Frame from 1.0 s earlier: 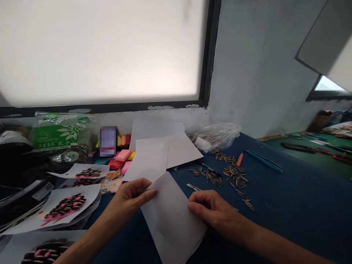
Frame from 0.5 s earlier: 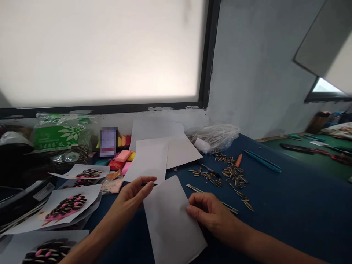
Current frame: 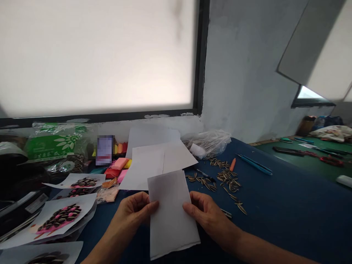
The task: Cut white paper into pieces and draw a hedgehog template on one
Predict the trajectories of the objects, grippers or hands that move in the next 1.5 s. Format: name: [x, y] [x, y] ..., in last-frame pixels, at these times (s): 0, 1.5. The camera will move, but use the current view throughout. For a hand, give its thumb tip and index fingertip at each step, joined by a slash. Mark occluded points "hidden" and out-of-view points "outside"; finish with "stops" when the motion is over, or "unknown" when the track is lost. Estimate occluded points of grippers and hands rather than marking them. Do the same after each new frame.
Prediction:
small white paper pieces: [172, 214] [159, 202]
left hand: [160, 200]/[152, 209] [148, 188]/[146, 189]
right hand: [180, 202]/[176, 207] [177, 209]/[180, 213]

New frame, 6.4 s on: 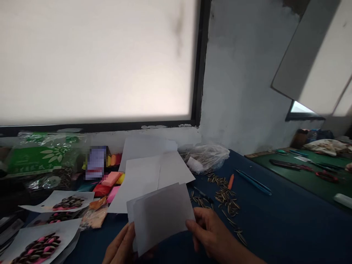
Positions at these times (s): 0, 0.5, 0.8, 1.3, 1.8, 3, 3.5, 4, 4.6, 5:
small white paper pieces: [162, 217] [161, 224] [162, 227] [185, 192] [186, 185] [183, 204] stops
white paper sheet: [137, 182] [137, 182] [137, 182] [137, 182] [138, 181] [150, 259] [156, 263] [160, 261] stops
right hand: [183, 220]/[182, 229] [182, 227]/[183, 238] [184, 219]/[184, 219] [194, 195]/[192, 193] [196, 195]/[192, 190] outside outside [188, 254]/[192, 262] [186, 241]/[191, 250] [184, 230]/[191, 241]

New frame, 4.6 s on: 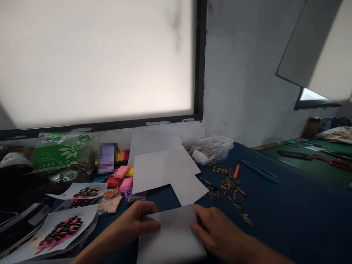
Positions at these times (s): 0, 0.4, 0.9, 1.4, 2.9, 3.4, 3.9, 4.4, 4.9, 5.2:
white paper sheet: [172, 236] [172, 236] [173, 238] [170, 239] [172, 222] [170, 229] [166, 245] [172, 249] [171, 253] [172, 252]
left hand: [161, 228]/[155, 224] [162, 224]/[154, 222] [164, 226]/[156, 224] [163, 220]/[157, 220] [160, 200]/[156, 203] [158, 196]/[154, 207] [151, 216]/[146, 228] [171, 238]/[175, 214] [183, 262]/[175, 221] [177, 261]/[175, 221]
right hand: [193, 223]/[198, 231] [191, 213]/[197, 222] [188, 210]/[197, 220] [188, 210]/[193, 218] [190, 203]/[198, 210] [189, 206]/[195, 215] [188, 217]/[192, 229] stops

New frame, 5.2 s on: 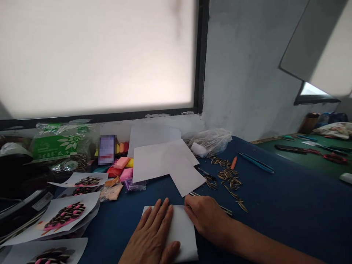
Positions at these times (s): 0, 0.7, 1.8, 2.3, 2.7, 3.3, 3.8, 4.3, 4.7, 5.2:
white paper sheet: [172, 233] [168, 225] [166, 222] [169, 222] [169, 222] [169, 233] [172, 235] [173, 229] [169, 231] [154, 213]
left hand: [175, 242]/[174, 208] [164, 202]/[167, 210] [157, 197]/[155, 207] [160, 199]/[159, 209] [158, 200]/[157, 210] [164, 204]/[161, 219] [180, 199]/[177, 215] [184, 194]/[183, 205] [183, 188]/[176, 201] [161, 167]/[156, 179]
right hand: [186, 205]/[188, 214] [182, 204]/[182, 196] [181, 194]/[182, 209] [184, 188]/[186, 203] [184, 188]/[185, 203] [178, 205]/[188, 223] [178, 200]/[181, 221] [177, 197]/[185, 218] [176, 205]/[184, 226] [178, 245]/[184, 259]

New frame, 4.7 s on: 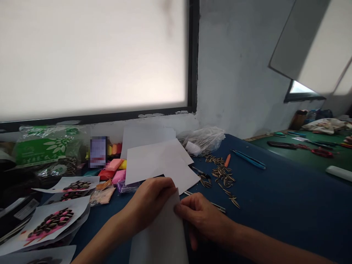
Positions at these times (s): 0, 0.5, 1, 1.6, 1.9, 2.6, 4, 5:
white paper sheet: [161, 233] [146, 215] [148, 232] [148, 221] [146, 225] [153, 221] [154, 222] [151, 221]
slim metal utility knife: [210, 204] [210, 204] [210, 204] [210, 204] [210, 204] [210, 204] [203, 205] [192, 204]
left hand: [176, 188]/[169, 202] [153, 168]/[148, 180] [170, 189]/[164, 203] [153, 188]/[158, 182] [156, 191]/[164, 189] [160, 218]/[157, 196] [153, 216]/[148, 196] [147, 206]/[152, 199]
right hand: [168, 206]/[177, 227] [171, 246]/[177, 261] [170, 203]/[172, 210] [176, 215]/[177, 215] [178, 215]/[178, 221] [169, 237]/[162, 220] [187, 200]/[178, 197] [197, 204]/[194, 206]

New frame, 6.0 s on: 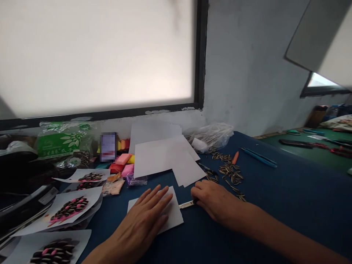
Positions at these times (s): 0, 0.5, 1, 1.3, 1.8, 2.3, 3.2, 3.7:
white paper sheet: [156, 211] [155, 205] [154, 201] stops
left hand: [166, 214]/[175, 195] [164, 207]/[177, 195] [163, 202]/[176, 195] [168, 209]/[178, 199] [168, 209]/[179, 200] [167, 207]/[178, 199] [168, 208]/[179, 202] [169, 209]/[180, 201]

